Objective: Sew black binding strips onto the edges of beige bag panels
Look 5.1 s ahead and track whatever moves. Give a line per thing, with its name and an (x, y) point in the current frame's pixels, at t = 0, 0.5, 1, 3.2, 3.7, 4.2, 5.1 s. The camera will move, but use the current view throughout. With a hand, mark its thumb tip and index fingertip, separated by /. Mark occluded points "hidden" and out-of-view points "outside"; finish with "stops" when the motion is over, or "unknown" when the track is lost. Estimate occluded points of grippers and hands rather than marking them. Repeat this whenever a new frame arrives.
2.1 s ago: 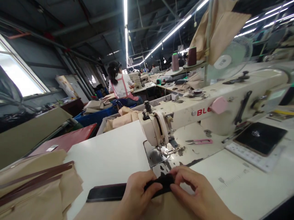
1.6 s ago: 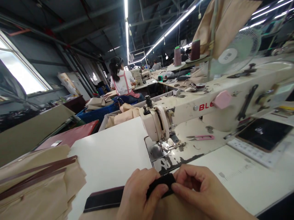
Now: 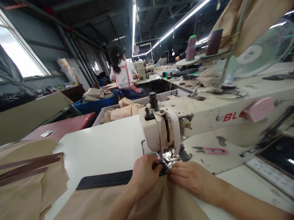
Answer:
beige bag panel with black binding: (138, 205) (142, 194) (145, 194) (123, 218) (115, 203) (110, 177) (106, 166)
left hand: (159, 167)/(158, 170) (157, 160)/(159, 162) (155, 160)/(155, 158) unknown
right hand: (172, 181)/(167, 183) (173, 169)/(166, 174) (173, 170)/(166, 175) outside unknown

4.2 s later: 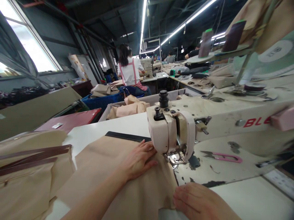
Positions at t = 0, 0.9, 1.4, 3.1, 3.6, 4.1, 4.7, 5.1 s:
beige bag panel with black binding: (115, 174) (111, 161) (138, 211) (146, 194) (139, 195) (134, 182) (134, 156) (133, 148)
left hand: (157, 163)/(160, 154) (147, 140)/(147, 132) outside/(172, 207) (145, 198)/(145, 173) outside outside (161, 203)/(171, 179) (158, 175)/(165, 160)
right hand: (188, 206)/(173, 203) (183, 191)/(169, 178) outside unknown

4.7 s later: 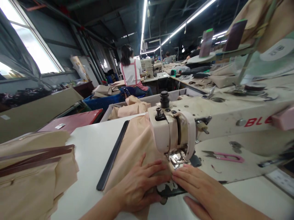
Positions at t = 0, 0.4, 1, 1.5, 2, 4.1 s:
beige bag panel with black binding: (136, 156) (135, 148) (128, 194) (132, 190) (123, 190) (121, 174)
left hand: (163, 201)/(173, 178) (159, 174)/(167, 160) (150, 207)/(154, 184) (190, 189)/(188, 191) (165, 166)/(164, 171) (176, 186)/(174, 181)
right hand: (191, 196)/(172, 180) (192, 194)/(174, 179) (198, 219)/(185, 195) (198, 206)/(192, 184) outside/(168, 192) (190, 194)/(180, 195)

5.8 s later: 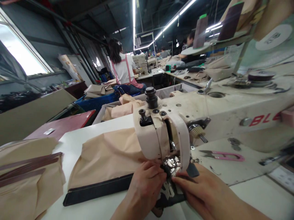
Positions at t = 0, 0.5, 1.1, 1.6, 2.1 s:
beige bag panel with black binding: (115, 162) (111, 162) (112, 163) (112, 158) (109, 158)
left hand: (166, 179)/(170, 180) (169, 184)/(168, 182) (167, 185)/(170, 180) (160, 168)/(164, 166) unknown
right hand: (188, 186)/(174, 184) (187, 183)/(176, 185) (187, 182)/(171, 179) stops

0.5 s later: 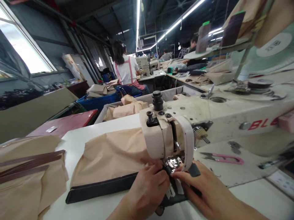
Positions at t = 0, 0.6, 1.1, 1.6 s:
left hand: (170, 183)/(169, 182) (168, 184)/(171, 180) (161, 168)/(166, 167) unknown
right hand: (188, 182)/(177, 184) (188, 182)/(173, 178) stops

